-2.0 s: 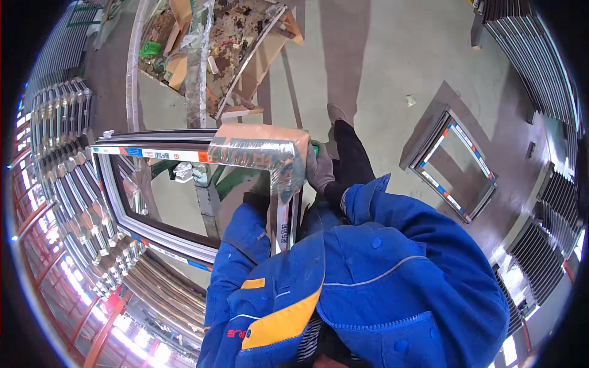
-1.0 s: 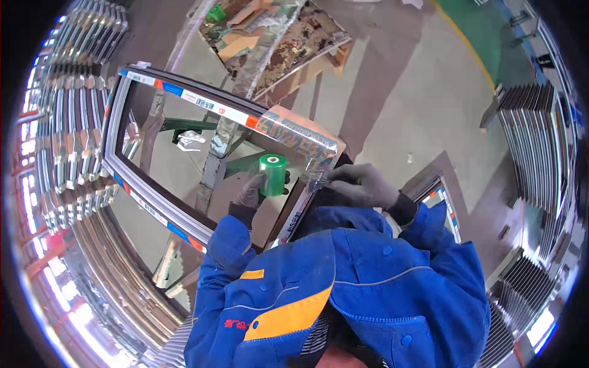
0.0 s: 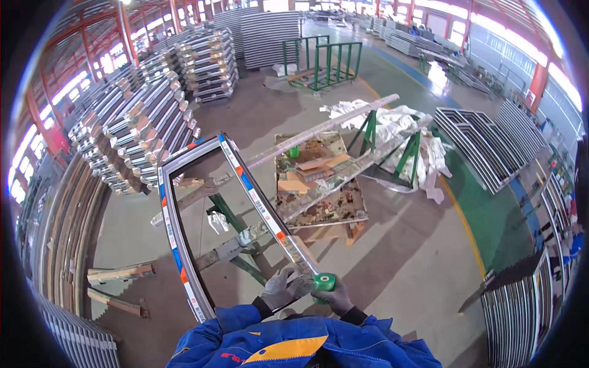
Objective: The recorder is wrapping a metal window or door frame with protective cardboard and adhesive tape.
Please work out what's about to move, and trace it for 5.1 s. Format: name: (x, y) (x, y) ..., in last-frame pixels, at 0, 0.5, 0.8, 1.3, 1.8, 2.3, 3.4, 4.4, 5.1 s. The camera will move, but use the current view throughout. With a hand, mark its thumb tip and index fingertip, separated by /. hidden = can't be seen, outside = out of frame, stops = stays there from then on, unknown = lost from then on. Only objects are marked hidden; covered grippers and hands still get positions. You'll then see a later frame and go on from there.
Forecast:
green tape roll: (323, 286) (319, 290) (320, 289) (324, 290) (322, 295) (311, 295) (318, 289) (354, 300) (418, 265)
right hand: (313, 292)/(320, 277) (313, 303)/(312, 279) (314, 303)/(313, 281) (318, 304)/(316, 282) (318, 308)/(313, 285) (316, 308)/(301, 293) (316, 303)/(308, 284) (364, 306)/(341, 298) (434, 255)/(414, 245)

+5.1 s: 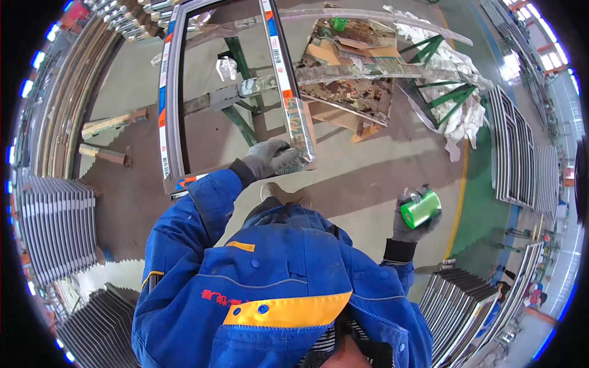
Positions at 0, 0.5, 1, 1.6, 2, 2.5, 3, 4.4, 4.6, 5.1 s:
green tape roll: (420, 210) (358, 174) (326, 162) (320, 159) (330, 167) (338, 181) (337, 165) (284, 68) stops
left hand: (294, 167)/(288, 147) (291, 169)/(281, 147) (292, 165)/(282, 148) (283, 167)/(277, 147) (278, 168)/(273, 148) (283, 142)/(290, 128) (358, 246)/(394, 200) (280, 151)/(276, 156) stops
right hand: (440, 213)/(428, 186) (367, 173)/(371, 155) (310, 162)/(333, 141) (301, 165)/(327, 142) (309, 171)/(337, 151) (319, 184)/(345, 168) (321, 170)/(344, 146) (285, 83)/(290, 49) (331, 64)/(336, 46) (395, 66)/(396, 61)

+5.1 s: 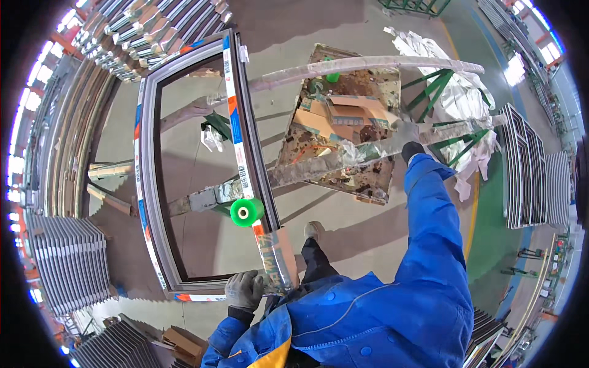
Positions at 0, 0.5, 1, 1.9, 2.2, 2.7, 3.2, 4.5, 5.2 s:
printed cardboard piece: hidden hidden hidden (164, 367) (157, 348) (156, 319) (160, 303) (177, 280) (178, 280)
left hand: (259, 279)/(255, 276) (265, 279)/(260, 273) (271, 274)/(262, 271) (162, 358)/(145, 350) (157, 353)/(153, 351) (141, 324)/(140, 322) (147, 301)/(136, 289) (156, 262)/(169, 247) (165, 262)/(174, 250)
right hand: (393, 132)/(393, 124) (385, 118)/(386, 119) (409, 102)/(411, 98) outside/(144, 360) (162, 342)/(147, 337) (157, 311)/(154, 304) (149, 289)/(157, 282) (162, 252)/(166, 244) (183, 243)/(179, 229)

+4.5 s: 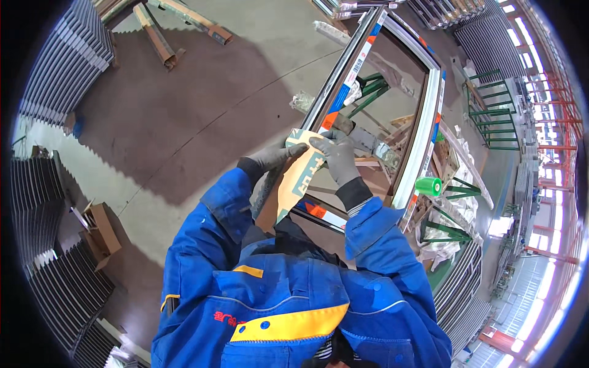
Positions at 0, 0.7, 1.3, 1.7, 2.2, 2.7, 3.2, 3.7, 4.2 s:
green tape roll: (428, 187) (428, 187) (430, 179) (430, 172) (323, 124) (288, 138) (286, 143) (283, 150) (288, 153)
printed cardboard piece: (290, 179) (283, 179) (283, 174) (282, 175) (284, 182) (276, 195) (272, 184) (284, 186) (294, 200)
left hand: (309, 148)/(304, 141) (300, 153)/(300, 147) (299, 151)/(297, 145) (298, 150)/(295, 144) (302, 149)/(291, 133) (256, 122)/(285, 132) (273, 137)/(279, 134) (282, 133)/(285, 134) (293, 149)/(299, 155)
right hand: (312, 142)/(319, 139) (400, 170)/(410, 161) (417, 181)/(446, 174) (422, 180)/(445, 159) (326, 140)/(336, 100) (284, 156)/(295, 107) (285, 159)/(291, 113) (286, 164)/(286, 124) (292, 169)/(289, 127)

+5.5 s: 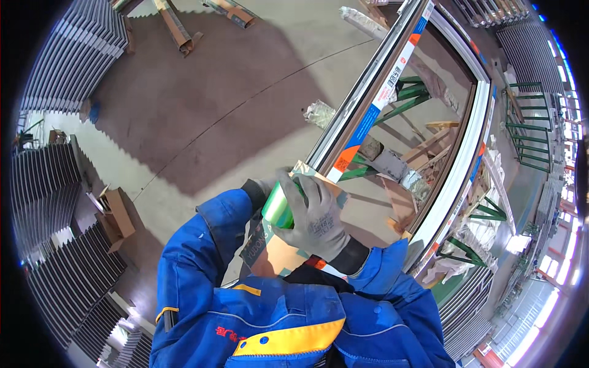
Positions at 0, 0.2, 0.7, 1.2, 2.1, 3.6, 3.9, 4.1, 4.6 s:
green tape roll: (282, 204) (283, 203) (297, 208) (289, 219) (304, 210) (350, 218) (336, 208) (323, 199) (303, 204)
printed cardboard piece: (281, 239) (278, 242) (275, 232) (286, 224) (280, 225) (282, 232) (271, 232) (264, 231) (270, 227)
left hand: (297, 168)/(308, 172) (301, 168)/(313, 172) (296, 163)/(308, 168) (299, 158)/(303, 164) (300, 157)/(305, 160) (296, 166)/(306, 167) (291, 145)/(304, 147) (264, 177)/(282, 176) (296, 174)/(300, 167)
right hand: (277, 222)/(284, 173) (277, 221)/(287, 169) (294, 225)/(302, 173) (288, 234)/(289, 191) (299, 231)/(307, 182) (347, 232)/(360, 195) (340, 219)/(346, 189) (320, 211)/(331, 182) (300, 210)/(315, 178)

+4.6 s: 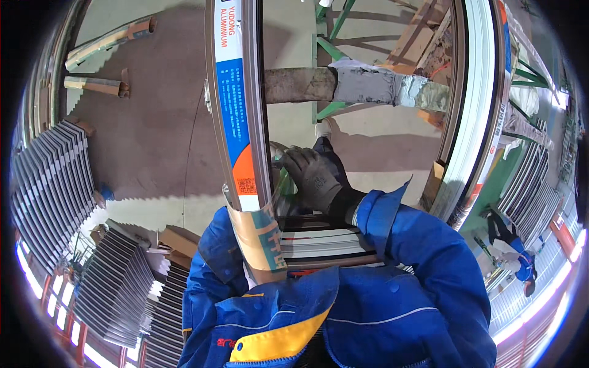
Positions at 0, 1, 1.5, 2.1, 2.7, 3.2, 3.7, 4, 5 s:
green tape roll: (286, 187) (234, 183) (206, 181) (215, 196) (328, 222) (257, 200) (220, 186) (218, 226) hidden
printed cardboard piece: (258, 239) (261, 231) (274, 220) (241, 281) (258, 272) (256, 231) (272, 237) (272, 237) (275, 227)
left hand: (253, 167)/(258, 151) (261, 148)/(260, 135) (201, 181)/(212, 157) (200, 196)/(216, 178) (266, 226)/(223, 186) (236, 182)/(250, 171) (211, 187)/(229, 175) (211, 217)/(221, 196) (270, 226)/(232, 195)
right hand: (288, 192)/(282, 151) (278, 168)/(278, 167) (288, 162)/(282, 160) (240, 247)/(202, 218) (327, 227)/(320, 189) (264, 181)/(257, 156) (303, 179)/(297, 161) (236, 245)/(190, 223) (299, 181)/(278, 155)

